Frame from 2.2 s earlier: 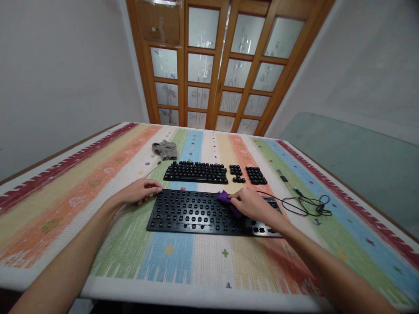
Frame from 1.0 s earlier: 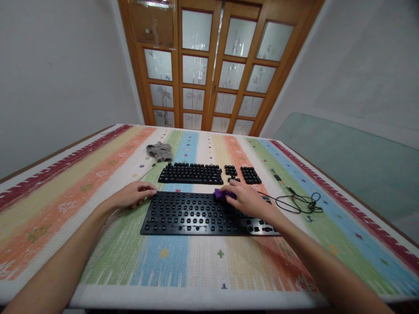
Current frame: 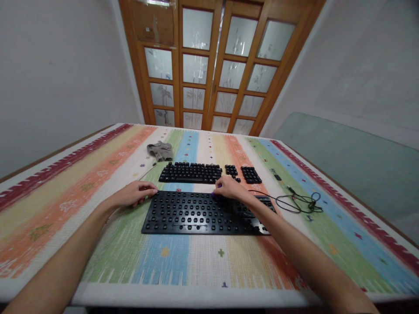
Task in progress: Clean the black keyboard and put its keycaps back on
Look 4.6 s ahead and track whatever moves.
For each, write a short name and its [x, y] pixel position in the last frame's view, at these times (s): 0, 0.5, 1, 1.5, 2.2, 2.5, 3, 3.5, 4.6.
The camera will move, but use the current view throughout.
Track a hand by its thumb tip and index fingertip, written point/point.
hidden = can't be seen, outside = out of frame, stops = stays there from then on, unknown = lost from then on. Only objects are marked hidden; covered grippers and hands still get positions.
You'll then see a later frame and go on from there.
purple cleaning cloth: [217, 190] [218, 182] [215, 194] [215, 194] [218, 196] [222, 194] [180, 194] [186, 199] [228, 202]
right hand: [216, 192]/[217, 195] [222, 179]/[219, 181] [217, 195]/[216, 197] [217, 193]/[216, 195] [223, 195]/[220, 197] [229, 201]/[224, 203] [187, 196]/[183, 196] [194, 207]/[190, 213] [239, 208]/[228, 208]

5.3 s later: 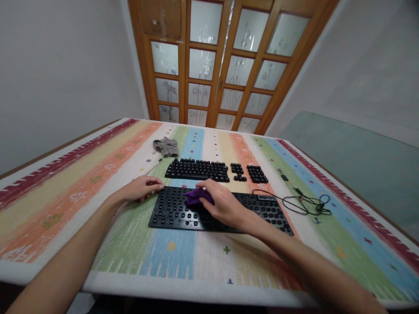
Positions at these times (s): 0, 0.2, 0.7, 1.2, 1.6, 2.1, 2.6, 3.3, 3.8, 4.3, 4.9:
purple cleaning cloth: [196, 197] [168, 192] [167, 196] [184, 196] [207, 198] [158, 206] [169, 206] [204, 209] [230, 209] [198, 207] [167, 213]
right hand: [203, 198]/[195, 189] [177, 196]/[173, 196] [176, 201]/[174, 203] [195, 200]/[190, 204] [217, 200]/[212, 202] [169, 210]/[165, 210] [177, 211]/[176, 213] [222, 214]/[211, 212] [246, 212]/[235, 215] [206, 206]/[200, 207] [175, 222]/[170, 220]

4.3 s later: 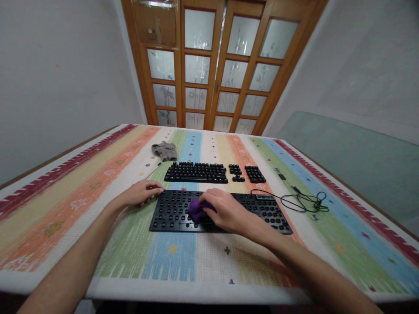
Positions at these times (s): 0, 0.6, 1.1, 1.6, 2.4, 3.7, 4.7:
purple cleaning cloth: [197, 209] [167, 216] [174, 217] [181, 217] [181, 220] [191, 205] [210, 221]
left hand: [165, 192]/[162, 195] [165, 191]/[162, 194] [166, 193]/[163, 196] [169, 218]/[175, 190] [172, 233]/[184, 193] [178, 239]/[189, 192] [176, 237]/[182, 201]
right hand: [205, 208]/[199, 208] [176, 225]/[171, 223] [183, 220]/[181, 221] [183, 216]/[179, 216] [184, 214]/[187, 215] [193, 201]/[194, 200] [218, 218]/[214, 219]

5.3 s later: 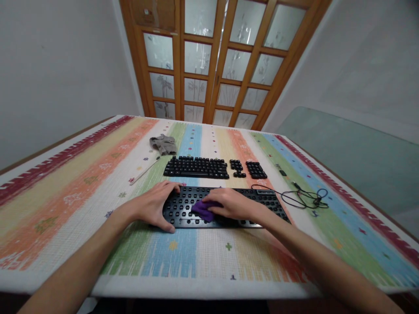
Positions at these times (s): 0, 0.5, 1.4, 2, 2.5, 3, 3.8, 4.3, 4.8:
purple cleaning cloth: [204, 210] [229, 212] [226, 221] [249, 225] [234, 208] [241, 210] [224, 214] [238, 211] [233, 193]
right hand: [210, 207]/[202, 205] [238, 212]/[232, 213] [233, 226]/[224, 220] [256, 224]/[251, 229] [245, 211]/[233, 204] [252, 212]/[244, 212] [232, 211]/[234, 216] [249, 218]/[236, 216] [243, 197]/[235, 191]

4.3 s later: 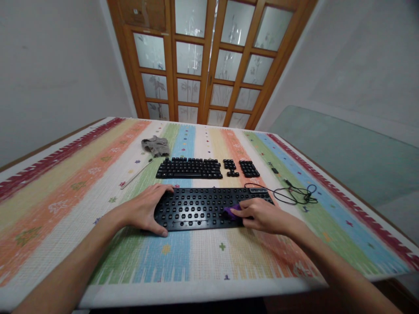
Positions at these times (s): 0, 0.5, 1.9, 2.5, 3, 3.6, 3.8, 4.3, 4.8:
purple cleaning cloth: [232, 211] [227, 193] [242, 216] [230, 186] [229, 187] [238, 179] [238, 186] [250, 184] [249, 198]
left hand: [166, 235]/[174, 195] [166, 235]/[174, 195] [172, 235]/[180, 189] stops
right hand: [242, 218]/[230, 216] [236, 196]/[229, 191] [246, 219]/[242, 221] [238, 194]/[232, 195] [241, 187]/[232, 187] [251, 184]/[235, 181] [249, 197]/[236, 194] [258, 190]/[245, 182] [267, 218]/[245, 207]

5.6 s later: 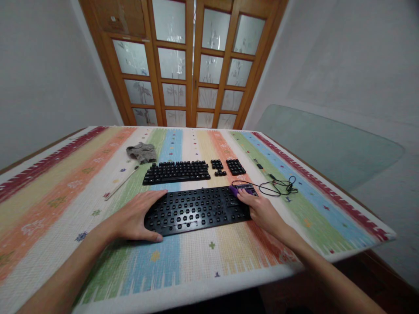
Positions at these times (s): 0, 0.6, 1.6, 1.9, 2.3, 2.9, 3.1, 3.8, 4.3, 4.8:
purple cleaning cloth: [236, 191] [242, 204] [243, 204] [221, 189] [222, 196] [224, 208] [229, 216] [241, 193] [250, 216] [244, 196]
right hand: [252, 207]/[232, 196] [262, 202]/[244, 197] [266, 205]/[248, 198] [239, 201]/[221, 191] unknown

